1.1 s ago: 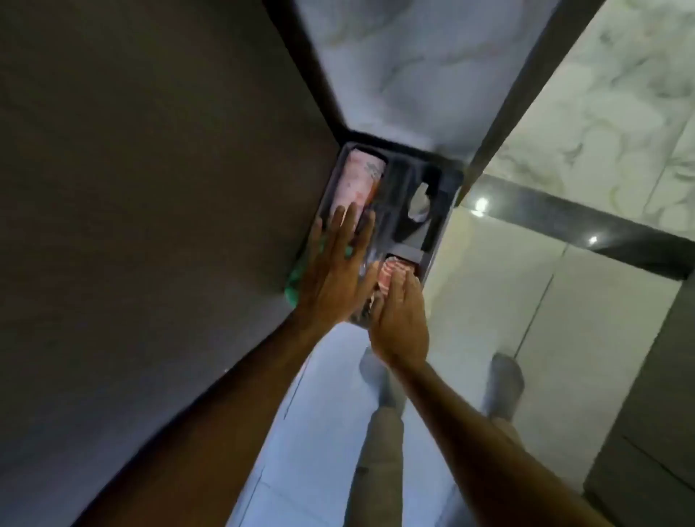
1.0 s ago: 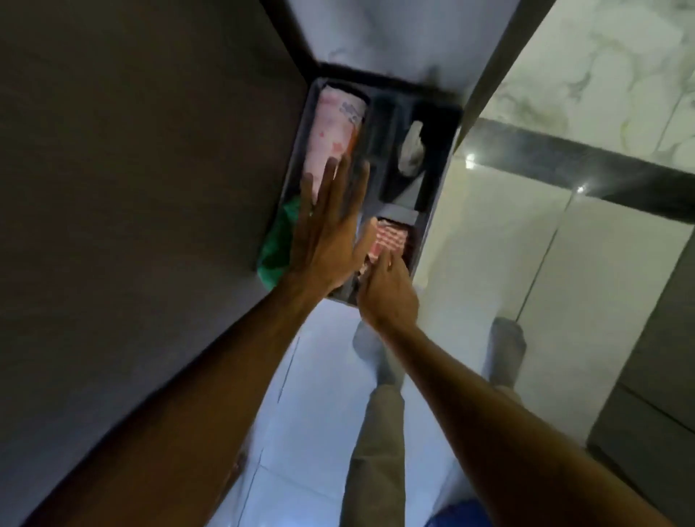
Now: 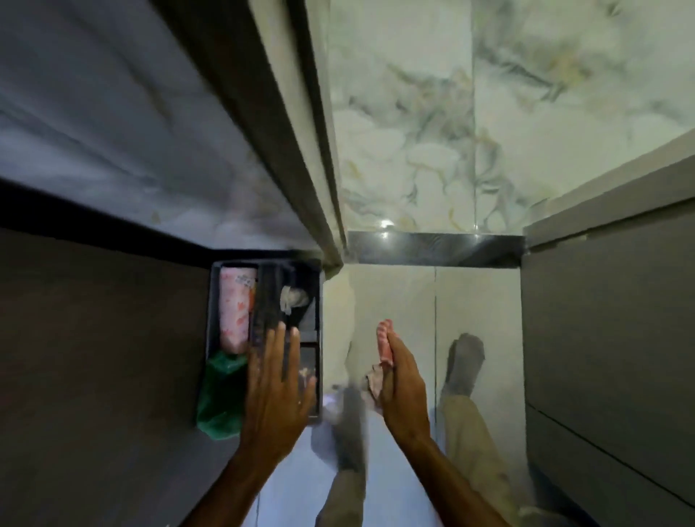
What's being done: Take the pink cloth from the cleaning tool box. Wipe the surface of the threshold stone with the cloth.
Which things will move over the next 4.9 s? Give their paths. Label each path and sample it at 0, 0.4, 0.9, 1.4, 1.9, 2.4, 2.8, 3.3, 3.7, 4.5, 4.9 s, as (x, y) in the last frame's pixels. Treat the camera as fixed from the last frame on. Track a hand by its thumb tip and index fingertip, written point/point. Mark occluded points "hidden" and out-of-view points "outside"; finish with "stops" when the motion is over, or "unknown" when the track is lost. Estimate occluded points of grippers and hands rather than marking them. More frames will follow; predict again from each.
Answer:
pink striped cloth: (383, 350) (449, 264) (419, 250) (398, 254) (385, 254) (390, 248) (363, 252) (379, 254) (387, 248) (469, 238) (474, 257)
left hand: (311, 369)/(291, 335) (433, 307)/(405, 294) (394, 290)/(382, 275) (385, 290)/(373, 273) (383, 287)/(367, 275) (383, 289)/(365, 276) (382, 290)/(367, 278) (379, 290)/(366, 277) (379, 291)/(369, 277) (419, 287)/(410, 269) (422, 286)/(413, 267)
right hand: (381, 357)/(394, 332) (454, 266)/(456, 249) (416, 264)/(418, 247) (401, 271)/(398, 251) (389, 270)/(383, 251) (390, 265)/(388, 245) (367, 269)/(357, 253) (381, 270)/(373, 252) (388, 267)/(386, 247) (458, 244)/(469, 229) (465, 266)/(474, 249)

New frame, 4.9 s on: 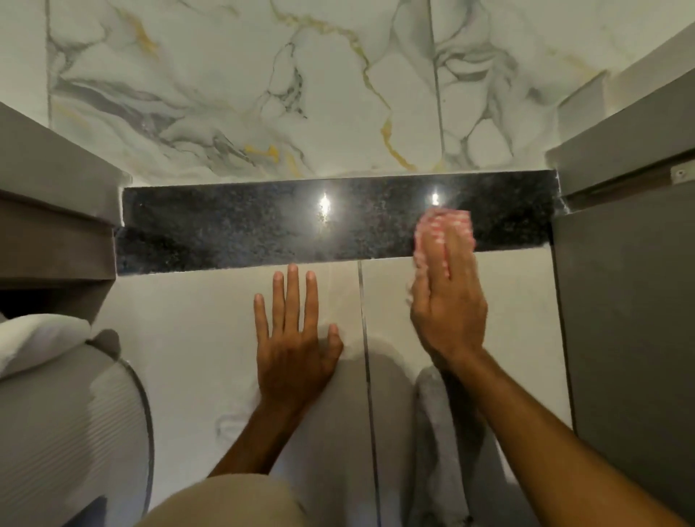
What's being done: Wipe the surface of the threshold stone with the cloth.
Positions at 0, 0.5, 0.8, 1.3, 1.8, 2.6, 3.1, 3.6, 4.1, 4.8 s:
pink striped cloth: (443, 239) (432, 232) (461, 190) (482, 186) (436, 190) (475, 232) (335, 229) (236, 246) (185, 242) (140, 214)
left hand: (327, 321)/(301, 276) (340, 315)/(310, 274) (370, 317)/(352, 268) (372, 314)/(356, 264) (370, 313)/(355, 265) (291, 334)/(273, 292) (230, 345)/(202, 312) (223, 354)/(182, 328) (223, 357)/(170, 337) (236, 348)/(182, 325)
right hand: (423, 265)/(441, 220) (416, 267)/(429, 219) (439, 215)/(465, 173) (462, 214)/(485, 171) (418, 226)/(436, 179) (435, 238)/(471, 211) (320, 263)/(338, 214) (240, 284)/(224, 236) (198, 279)/(169, 232) (147, 259)/(126, 210)

